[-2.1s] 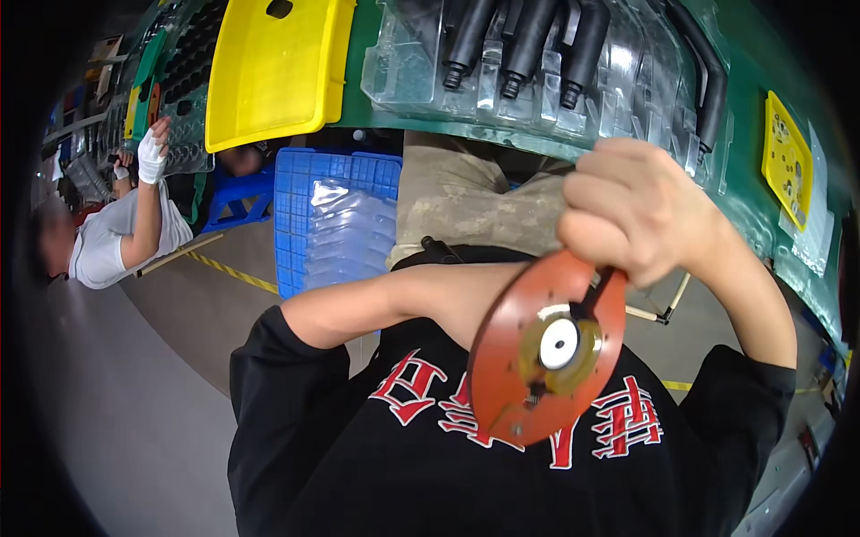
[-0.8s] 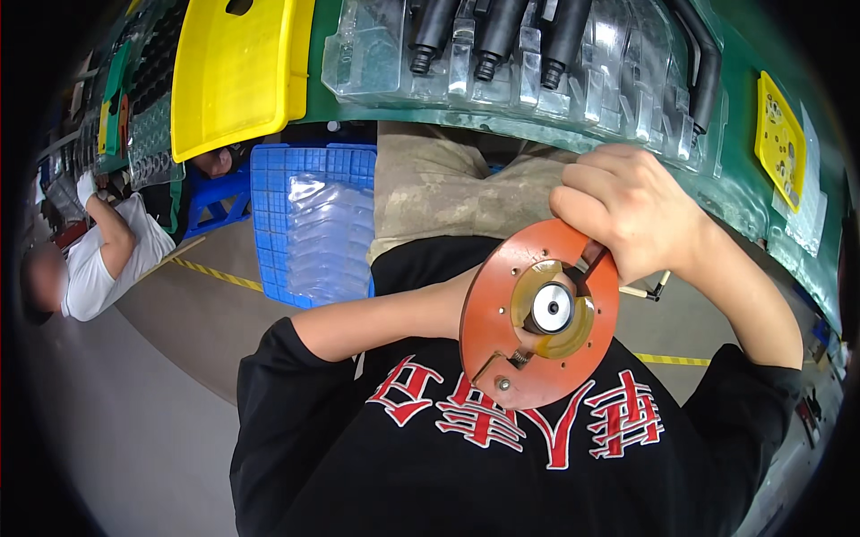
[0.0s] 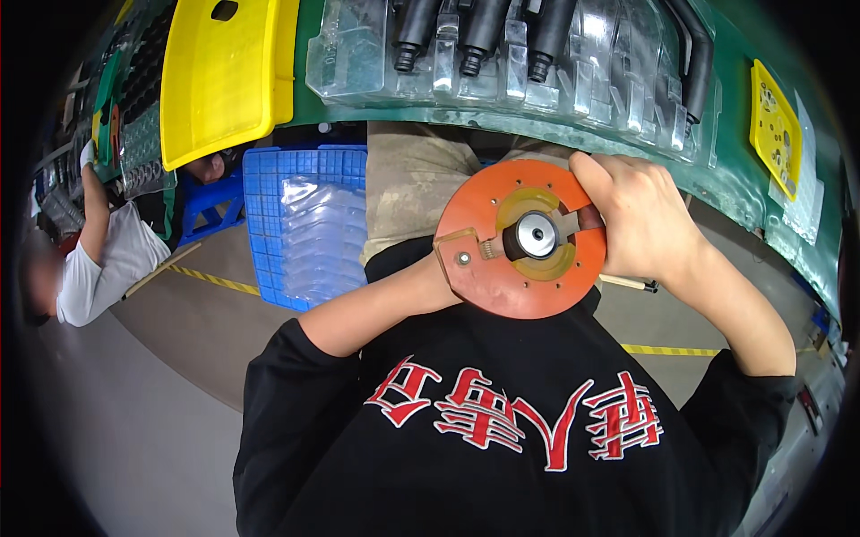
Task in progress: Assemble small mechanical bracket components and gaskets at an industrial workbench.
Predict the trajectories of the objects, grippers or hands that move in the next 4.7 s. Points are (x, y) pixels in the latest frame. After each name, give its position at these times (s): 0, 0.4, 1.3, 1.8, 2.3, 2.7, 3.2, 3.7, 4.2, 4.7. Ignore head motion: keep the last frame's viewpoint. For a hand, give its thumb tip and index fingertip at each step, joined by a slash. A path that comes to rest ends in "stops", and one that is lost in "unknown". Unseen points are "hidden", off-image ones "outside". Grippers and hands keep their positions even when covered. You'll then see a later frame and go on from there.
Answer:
orange ring-jaw pliers: (527, 238) (525, 245) (568, 283) (568, 271) (561, 258) (562, 251) (558, 247) (561, 244) (608, 298) (736, 114)
black bent plastic handle: (528, 238) (527, 243) (566, 290) (571, 273) (560, 260) (562, 251) (558, 247) (559, 244) (534, 244) (539, 218)
left hand: (462, 226)/(491, 215) (526, 265)/(548, 215) (587, 278)/(610, 246) (584, 281)/(614, 240) (578, 261)/(610, 208) (580, 252)/(606, 193) (570, 263)/(598, 197) (575, 263)/(602, 200) (561, 272)/(574, 240) (558, 233)/(548, 216)
right hand: (598, 209)/(591, 186) (593, 211)/(593, 190) (600, 173)/(619, 177) (615, 182)/(627, 177) (612, 182)/(626, 176) (617, 189)/(633, 184) (623, 199)/(636, 190) (625, 203)/(639, 193) (659, 215)/(674, 198) (733, 156)/(745, 159)

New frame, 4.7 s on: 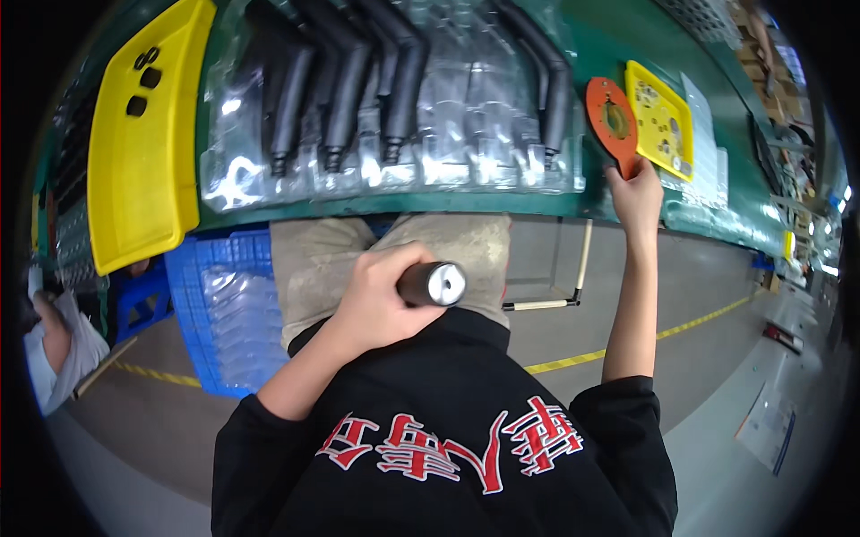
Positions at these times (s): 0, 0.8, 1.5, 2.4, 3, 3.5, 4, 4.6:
black bent plastic handle: (422, 285) (476, 256) (493, 266) (479, 307) (353, 250) outside (468, 56) (456, 53)
left hand: (443, 293)/(429, 281) (487, 278)/(468, 253) (492, 273)/(476, 248) (471, 310)/(473, 287) (417, 257)/(409, 183) (414, 96)/outside (469, 11)/outside (462, 16)/outside
right hand: (616, 166)/(630, 164) (462, 298)/(474, 220) (438, 284)/(457, 254) (415, 368)/(445, 353) (396, 305)/(387, 226) (480, 55)/(505, 17) (463, 74)/(477, 24) (453, 77)/(467, 26)

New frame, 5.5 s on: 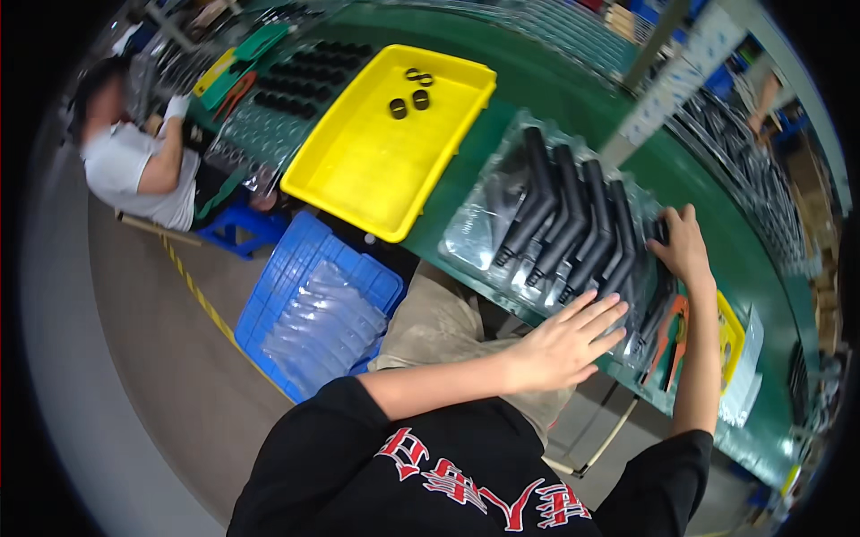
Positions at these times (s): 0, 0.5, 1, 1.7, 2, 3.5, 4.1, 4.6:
black bent plastic handle: (665, 275) (679, 301) (471, 364) (527, 386) (539, 385) (533, 376) (529, 368) (522, 370)
left hand: (597, 360)/(616, 328) (612, 364)/(640, 305) (514, 374)/(506, 356) (530, 392)/(527, 378) (540, 397)/(536, 382) (545, 379)/(544, 377) (545, 368)/(537, 379) (538, 369)/(531, 380)
right hand: (659, 242)/(666, 219) (704, 245)/(716, 227) (718, 311)/(717, 311) (719, 332)/(717, 339) (641, 350)/(641, 347) (547, 379)/(552, 361) (544, 375)/(549, 357) (590, 368)/(599, 348)

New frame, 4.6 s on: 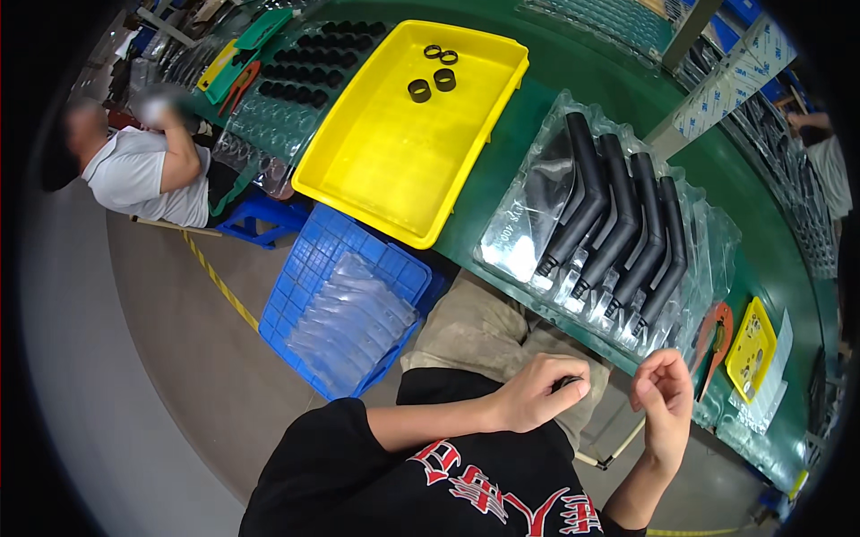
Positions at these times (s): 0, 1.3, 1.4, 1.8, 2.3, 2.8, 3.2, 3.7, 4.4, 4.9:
black bent plastic handle: (563, 387) (546, 377) (547, 377) (555, 382) (562, 383) (555, 390) (573, 389) (577, 386) (574, 385) (565, 388)
silver metal disc: hidden hidden hidden hidden hidden hidden (622, 385) (603, 383) (596, 385) hidden
left hand: (580, 388)/(571, 398) (552, 356)/(550, 381) (548, 357)/(548, 382) (563, 368)/(557, 389) (573, 377)/(564, 389) (565, 364)/(584, 363) (580, 383)/(578, 393) (581, 379)/(582, 387) (574, 376)/(583, 383) (559, 366)/(567, 387)
right hand: (633, 388)/(644, 368) (759, 355)/(758, 360) (757, 354)/(756, 360) (769, 361)/(773, 358) (621, 378)/(624, 355) (586, 385)/(600, 366) (601, 408)/(649, 370) (588, 410)/(619, 370) (579, 407)/(611, 384) (750, 365)/(758, 362)

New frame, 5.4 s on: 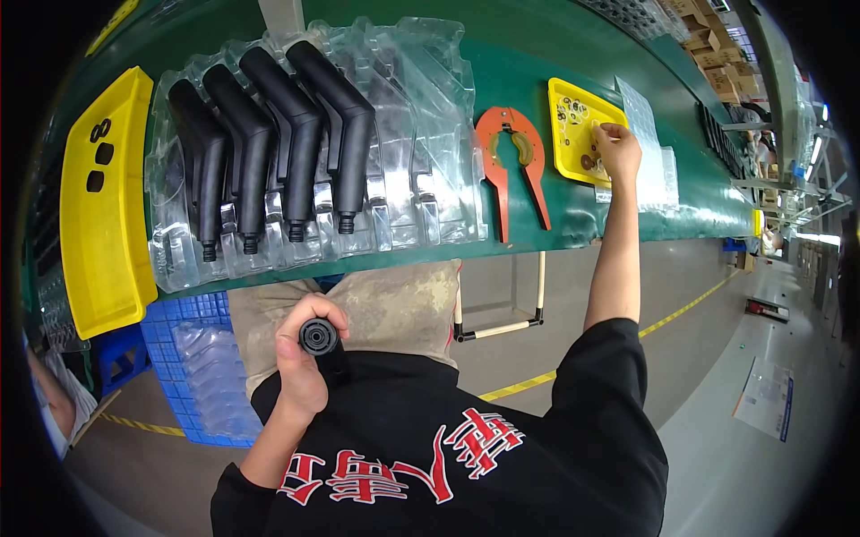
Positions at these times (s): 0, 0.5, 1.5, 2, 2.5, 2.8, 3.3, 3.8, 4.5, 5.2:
black bent plastic handle: (321, 344) (332, 330) (326, 345) (325, 347) (324, 350) (316, 352) (312, 354) (325, 342) stops
left hand: (270, 339)/(343, 329) (291, 332)/(355, 326) (300, 347)/(344, 328) (304, 346)/(345, 328) (298, 346)/(346, 327) (288, 347)/(346, 328) (286, 351)/(344, 333) (306, 339)/(339, 328) stops
right hand: (601, 127)/(603, 135) (554, 154)/(547, 152) (316, 338)/(312, 330) (316, 354)/(303, 339) (310, 344)/(309, 335) (309, 340)/(311, 332) (300, 337)/(304, 331) (312, 319)/(308, 315) (339, 352)/(316, 327) (330, 328)/(314, 319)

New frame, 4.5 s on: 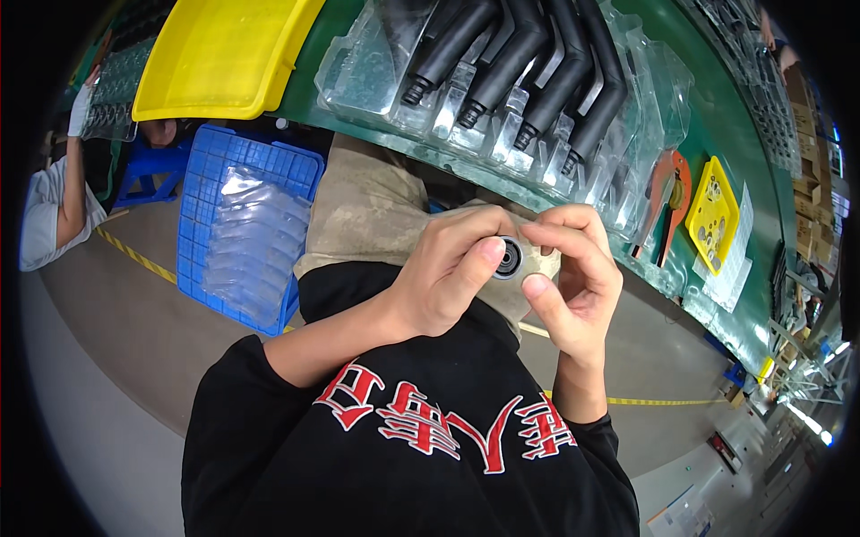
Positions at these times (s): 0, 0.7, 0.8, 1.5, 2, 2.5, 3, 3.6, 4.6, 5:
black bent plastic handle: (503, 258) (495, 264) (505, 257) (475, 253) (483, 254) (510, 247) (502, 256) (502, 259) (474, 278) (338, 252)
silver metal disc: hidden hidden hidden hidden (701, 234) (677, 224) (512, 248) (510, 255) (496, 293) (354, 275)
translucent ring gasket: (505, 256) (497, 264) (506, 257) (477, 251) (484, 251) (512, 246) hidden hidden hidden hidden
left hand: (506, 249)/(511, 256) (500, 248)/(519, 244) (504, 238)/(519, 244) (495, 268)/(489, 257) (507, 276)/(501, 255) (509, 233)/(511, 254) (501, 239)/(525, 245) (501, 243)/(525, 255) (498, 301)/(480, 281) (381, 243)/(345, 244)
right hand: (513, 275)/(513, 239) (509, 247)/(506, 229) (518, 248)/(517, 227) (574, 265)/(588, 212) (700, 237)/(703, 238) (677, 231)/(685, 217) (510, 269)/(518, 231) (498, 291)/(514, 233) (579, 324)/(593, 221) outside

